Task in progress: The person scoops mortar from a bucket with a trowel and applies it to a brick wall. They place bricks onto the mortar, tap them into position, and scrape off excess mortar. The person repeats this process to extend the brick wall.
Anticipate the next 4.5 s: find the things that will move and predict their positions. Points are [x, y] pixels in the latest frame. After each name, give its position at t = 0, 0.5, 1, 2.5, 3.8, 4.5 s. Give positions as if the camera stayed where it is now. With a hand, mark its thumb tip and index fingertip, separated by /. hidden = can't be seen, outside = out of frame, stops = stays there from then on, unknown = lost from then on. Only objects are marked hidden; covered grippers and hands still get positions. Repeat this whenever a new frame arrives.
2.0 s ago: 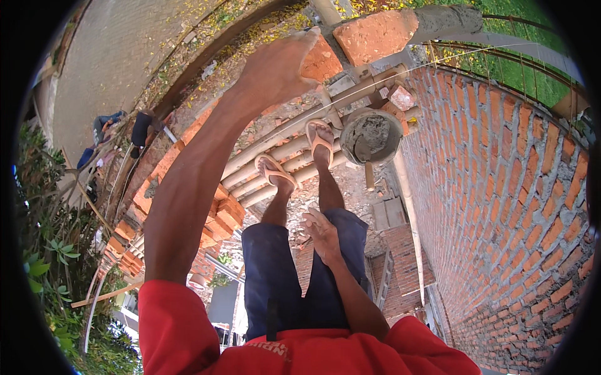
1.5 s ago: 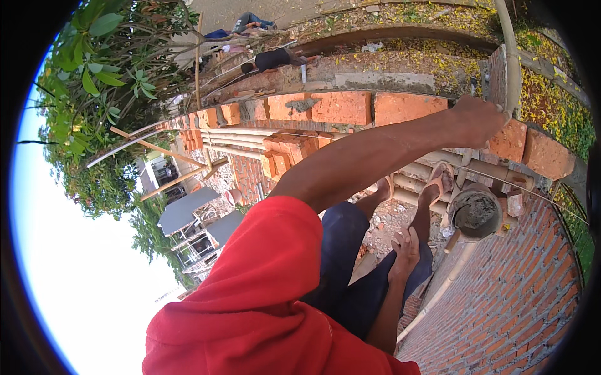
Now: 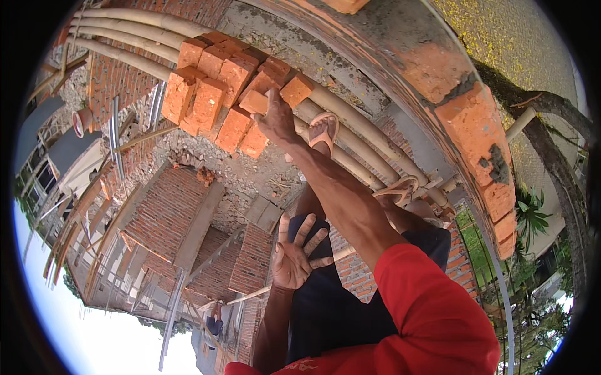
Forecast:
full orange clay brick: [261, 105] [439, 279] [525, 284] [510, 271] stops
left hand: [276, 244]/[285, 215] [399, 292]/[430, 254] [521, 263]/[533, 263] [502, 255]/[511, 256] [498, 247]/[506, 250] [500, 254]/[512, 246]
right hand: [254, 114]/[269, 94] [441, 281]/[428, 258] [389, 257]/[395, 249] [409, 254]/[399, 250] stops

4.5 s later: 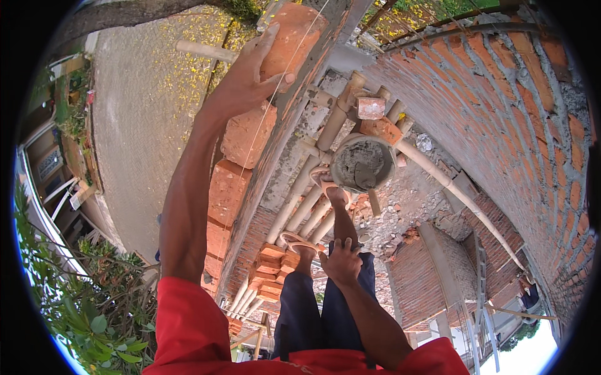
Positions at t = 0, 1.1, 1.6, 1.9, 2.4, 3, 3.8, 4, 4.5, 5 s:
full orange clay brick: [291, 42] [265, 68] [265, 68] [265, 68] [265, 68] [265, 68] [290, 45] stops
steel trowel with wooden handle: [372, 193] [372, 193] [372, 201] [374, 212] [333, 188] [268, 162] [299, 98] [290, 90] [301, 153] [357, 205]
left hand: [294, 73]/[273, 26] [262, 149]/[232, 105] [254, 137]/[226, 99] [234, 112]/[228, 83] [244, 131]/[242, 110] [247, 130]/[245, 109] [287, 65]/[275, 39] [283, 64]/[276, 38] [261, 64]/[247, 40] [362, 141]/[341, 122]
right hand: [322, 254]/[341, 242] [370, 202]/[386, 194] [378, 218]/[380, 228] [380, 240]/[376, 245] [326, 241]/[322, 233] [274, 224]/[281, 210] [286, 155]/[291, 150] [283, 154]/[291, 146] [297, 193]/[306, 181] [332, 220]/[329, 225]

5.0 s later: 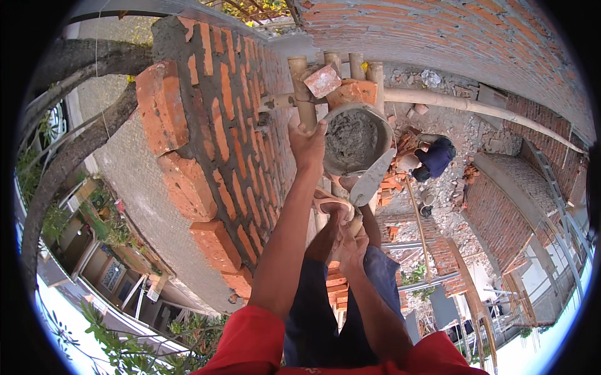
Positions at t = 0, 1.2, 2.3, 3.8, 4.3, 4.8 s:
whitish half brick: [322, 82] [226, 303] [156, 36] [155, 33] [153, 39] [153, 39]
steel trowel with wooden handle: [365, 189] [365, 171] [344, 173] [161, 59] [264, 87] [183, 117]
left hand: [324, 122]/[296, 117] [173, 325]/[157, 228] [174, 32]/[158, 24] [166, 34]/[165, 39] [170, 97]/[167, 94] [172, 111]/[174, 105]
right hand: [343, 220]/[344, 225] [353, 199]/[348, 206] [334, 201]/[333, 209] [187, 63]/[203, 63] [297, 156]/[309, 131] [212, 173]/[231, 151]

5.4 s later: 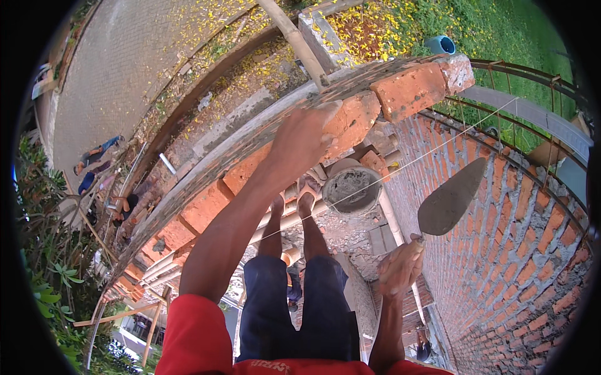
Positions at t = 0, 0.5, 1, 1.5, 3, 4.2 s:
steel trowel with wooden handle: [444, 208] [370, 195] [400, 46] [336, 83] [214, 192] [256, 214]
left hand: [332, 137]/[332, 102] [303, 140]/[303, 124] [241, 293]/[263, 274] [278, 270]/[292, 252] [285, 262]/[296, 246] [272, 268]/[278, 256]
right hand: [415, 247]/[408, 231] [362, 249]/[365, 237] [452, 70]/[448, 56] [374, 71]/[382, 65] [245, 197]/[230, 181] [274, 264]/[282, 247]

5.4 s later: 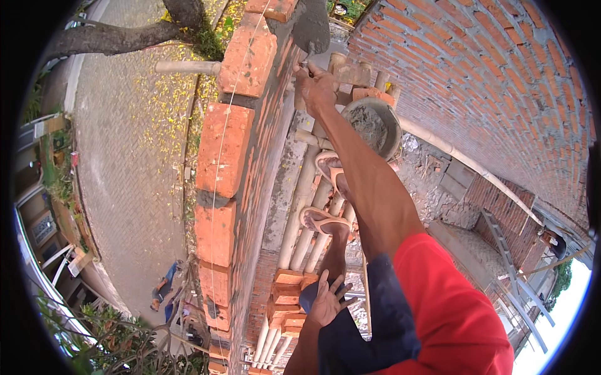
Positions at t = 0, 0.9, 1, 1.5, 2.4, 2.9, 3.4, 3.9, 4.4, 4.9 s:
steel trowel with wooden handle: [311, 36] [267, 170] [264, 191] [279, 177] [257, 184] [285, 190] [272, 225] [272, 237] [252, 236] [326, 44]
left hand: [324, 283]/[326, 271] [335, 283]/[340, 270] [336, 283]/[343, 271] [337, 279]/[341, 266] [235, 228]/[241, 190] [248, 272]/[250, 242] [292, 306]/[300, 286] [291, 307]/[295, 287] [292, 305]/[296, 287] [286, 294]/[293, 277]
right hand: [293, 67]/[302, 63] [263, 208]/[265, 202] [266, 225]/[266, 218] [308, 244]/[310, 223] [308, 234]/[308, 208] [327, 218]/[327, 204] [300, 245]/[296, 252] [294, 250]/[285, 263] [277, 255]/[268, 270] [336, 42]/[319, 54]

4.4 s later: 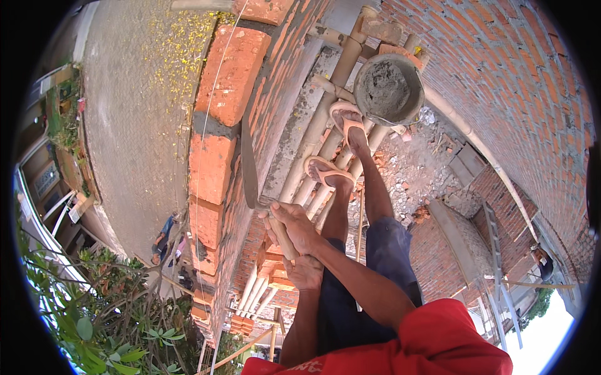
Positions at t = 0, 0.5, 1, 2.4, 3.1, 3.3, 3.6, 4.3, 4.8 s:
steel trowel with wooden handle: [251, 178] outside [325, 14] [397, 109] [413, 90] [411, 109] [401, 127] [374, 105] [382, 100]
gray mortar bucket: [389, 89] [389, 89] [389, 89] [389, 89] [392, 96] [397, 102] [399, 105] [364, 82] [363, 83]
left hand: [282, 258]/[290, 240] [278, 247]/[288, 229] [281, 244]/[290, 226] [293, 208]/[305, 191] [363, 90]/[360, 90] [371, 98]/[369, 97] [379, 103]/[377, 102] [326, 70]/[323, 70] [305, 115]/[306, 113]
right hand: [275, 202]/[263, 217] outside [339, 20]/[318, 31] [422, 129]/[422, 120] [428, 120]/[430, 111] [421, 131]/[421, 127] [406, 143]/[405, 146] [384, 127]/[389, 131] [406, 130]/[412, 130]

